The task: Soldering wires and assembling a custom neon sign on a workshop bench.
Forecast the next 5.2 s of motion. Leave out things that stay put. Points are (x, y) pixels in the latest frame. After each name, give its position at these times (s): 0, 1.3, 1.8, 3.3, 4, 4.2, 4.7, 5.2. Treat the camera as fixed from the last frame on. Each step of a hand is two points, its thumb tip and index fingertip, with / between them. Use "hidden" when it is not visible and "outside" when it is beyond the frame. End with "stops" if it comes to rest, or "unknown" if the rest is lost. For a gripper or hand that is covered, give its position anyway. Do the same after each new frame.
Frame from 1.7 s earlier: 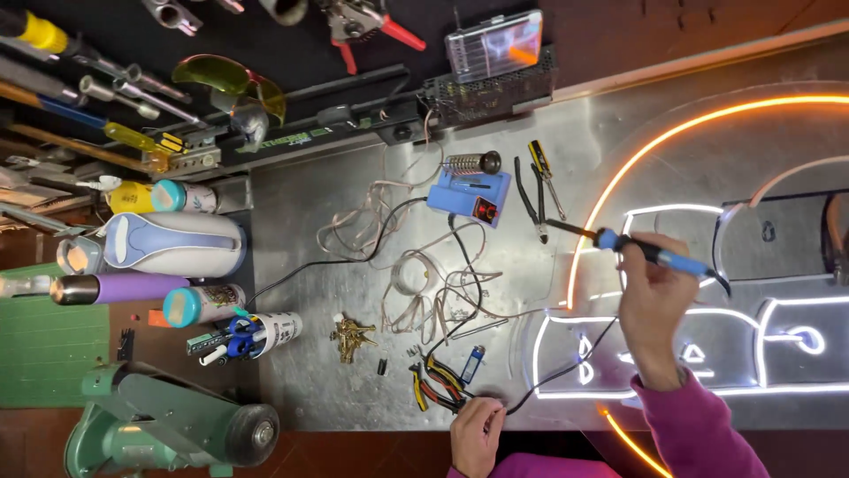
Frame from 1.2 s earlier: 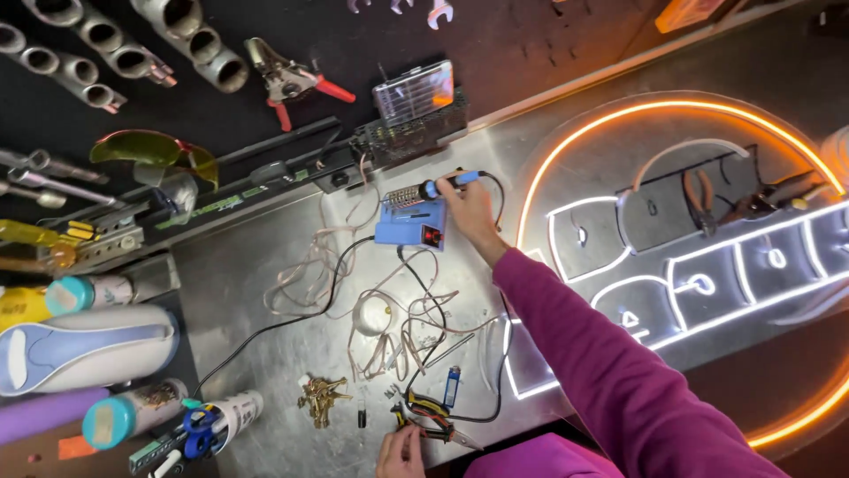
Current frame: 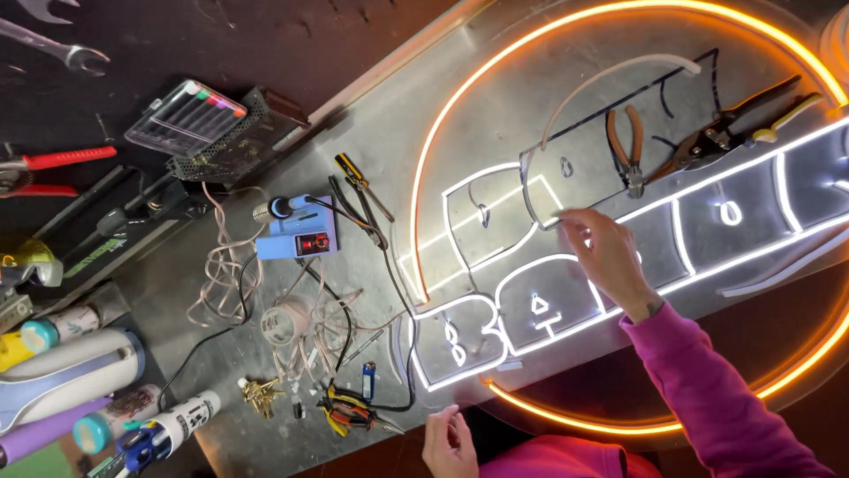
left hand: (457, 418)/(458, 410) (491, 455)/(490, 445) (490, 458)/(489, 449) outside/(390, 477) (272, 405)/(269, 395) (277, 405)/(276, 397) (247, 435)/(244, 431) (470, 355)/(479, 352)
right hand: (565, 233)/(562, 218) (579, 238)/(565, 230) (574, 240)/(559, 235) (520, 423)/(521, 414) outside/(475, 470) outside/(469, 474) outside (482, 361)/(479, 350)

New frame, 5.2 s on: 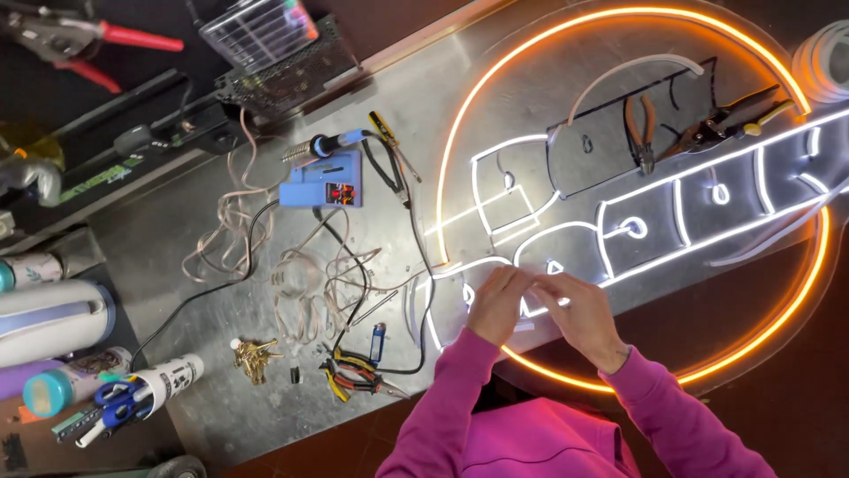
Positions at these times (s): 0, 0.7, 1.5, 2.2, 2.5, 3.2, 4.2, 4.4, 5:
orange-handled needle-nose pliers: (365, 381) (365, 381) (365, 381) (365, 381) (375, 384) (404, 398) (439, 406) (434, 413) (362, 450)
short piece of wire: hidden (608, 149) (539, 281) (380, 414) (378, 413) (376, 397) (405, 415) (394, 425) hidden
left hand: (525, 288)/(533, 285) (601, 151)/(599, 134) (526, 292)/(532, 277) (311, 439)/(309, 422) (327, 414)/(333, 405) (354, 464)/(363, 456) (410, 477)/(412, 437) outside/(400, 443) outside
right hand: (534, 294)/(530, 285) (613, 157)/(616, 156) (549, 289)/(547, 282) (390, 423)/(393, 414) (391, 424)/(394, 417) (390, 410)/(389, 409) (415, 428)/(416, 429) (406, 435)/(403, 440) (314, 413)/(314, 392)

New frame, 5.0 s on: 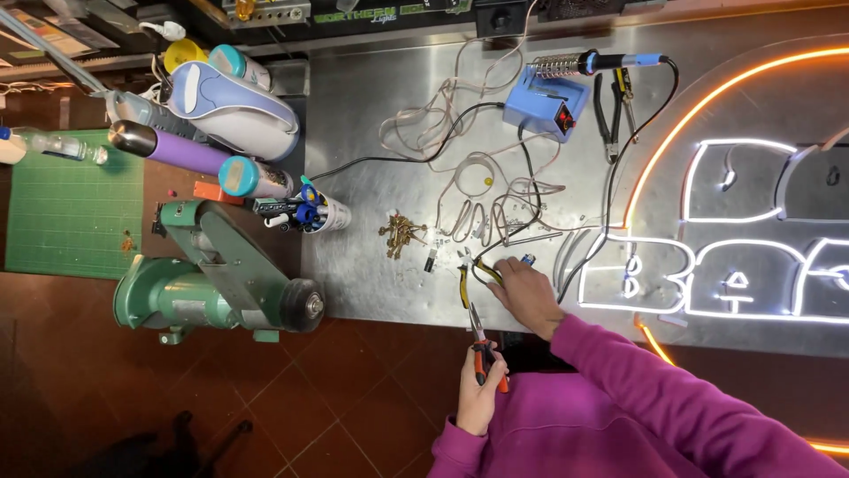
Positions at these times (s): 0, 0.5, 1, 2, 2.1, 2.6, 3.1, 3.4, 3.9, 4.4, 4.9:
orange-handled needle-nose pliers: (482, 348) (488, 345) (543, 363) (613, 393) (615, 392) (629, 395) (642, 397) (661, 380) (658, 370) (663, 378) (670, 381)
yellow and black wire cutters: (475, 271) (507, 266) (606, 342) (658, 357) (660, 355) (672, 362) (693, 364) (777, 317) (702, 323) (727, 351) (737, 351)
short piece of wire: hidden hidden hidden (649, 342) (653, 340) (672, 345) hidden hidden hidden hidden hidden
left hand: (503, 364)/(498, 344) (499, 364)/(502, 348) (551, 392)/(566, 374) (618, 427)/(644, 407) (623, 425)/(648, 407) (640, 421)/(674, 405) (654, 419)/(693, 415) (698, 411)/(725, 395) (705, 391)/(723, 373) (698, 394)/(723, 390) (685, 399)/(741, 397)
right hand: (494, 287)/(502, 270) (509, 263)/(509, 260) (626, 334)/(615, 315) (687, 313)/(693, 306) (689, 313)/(697, 303) (715, 305)/(726, 308) (743, 304)/(753, 303) (800, 301)/(808, 283) (716, 322)/(697, 303) (795, 294)/(782, 278) (796, 279)/(809, 285)

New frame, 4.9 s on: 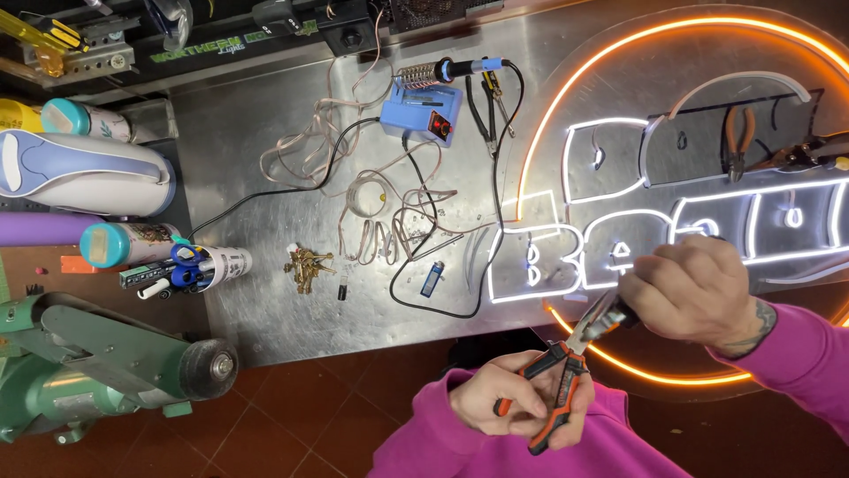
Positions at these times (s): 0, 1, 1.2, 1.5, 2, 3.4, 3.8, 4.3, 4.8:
orange-handled needle-nose pliers: (568, 356) (578, 352) (568, 350) (553, 330) (551, 328) (563, 351) (536, 349) (478, 355) (450, 346)
yellow and black wire cutters: (617, 313) (596, 272) (611, 256) (655, 282) (619, 291) (603, 314) (605, 247) (422, 283) (417, 279)
short piece of wire: hidden hidden hidden (573, 285) hidden hidden hidden hidden (466, 316)
left hand: (539, 413)/(582, 401) (556, 395)/(586, 372) (554, 390)/(577, 353) (541, 364)/(548, 321) (543, 360)/(547, 324) (534, 406)/(559, 403) (531, 387)/(545, 361) (484, 375)/(483, 346) (458, 369)/(456, 341)
right hand: (619, 266)/(629, 270) (565, 315)/(563, 300) (576, 294)/(585, 269) (595, 298)/(621, 279) (572, 312)/(583, 299) (606, 271)/(607, 269) (609, 260)/(607, 225) (430, 299)/(416, 265) (476, 324)/(472, 299)

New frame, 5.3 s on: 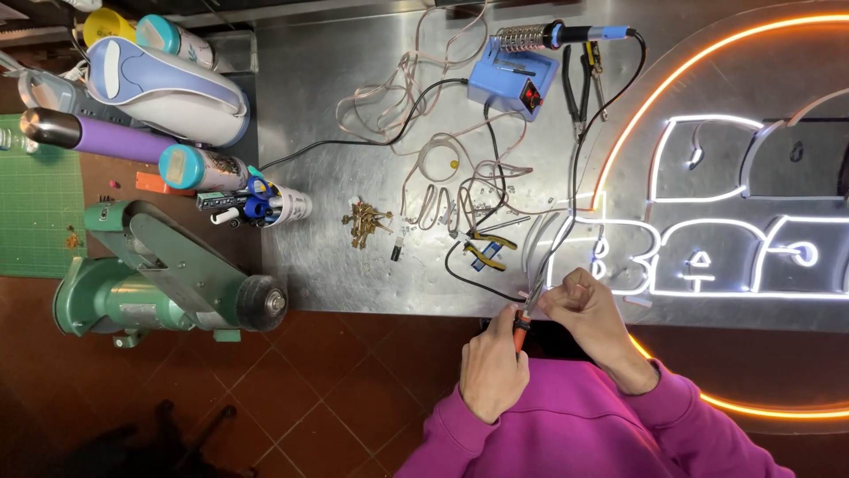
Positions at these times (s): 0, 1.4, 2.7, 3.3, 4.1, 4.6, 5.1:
blue and black soldering iron: (570, 35) (570, 35) (570, 35) (570, 35) (570, 35) (575, 179) (578, 299)
orange-handled needle-nose pliers: (521, 320) (380, 277) stops
short piece of wire: (529, 297) (540, 294) (492, 305) (500, 305) (501, 311) (497, 312) (500, 306)
left hand: (514, 352)/(513, 308) (409, 263)/(415, 260) (482, 309)/(481, 297) (492, 304)/(495, 305) (505, 319)/(502, 319) (501, 324)/(497, 321) (499, 315)/(496, 319)
right hand: (548, 306)/(576, 299) (538, 316)/(539, 305) (502, 306)/(492, 301) (508, 304)/(503, 305) (570, 195)/(567, 186) (626, 44)/(625, 42) (597, 282)/(584, 287)

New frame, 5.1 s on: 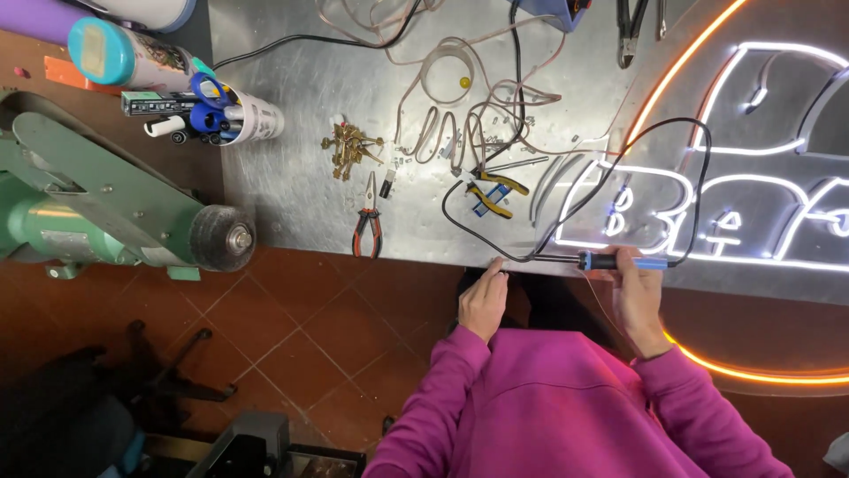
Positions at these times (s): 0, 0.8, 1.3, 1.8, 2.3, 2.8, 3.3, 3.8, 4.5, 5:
blue and black soldering iron: (597, 260) (594, 276) (587, 276) stops
right hand: (625, 245)/(609, 249) (606, 269)/(593, 266) (595, 272)/(583, 267) stops

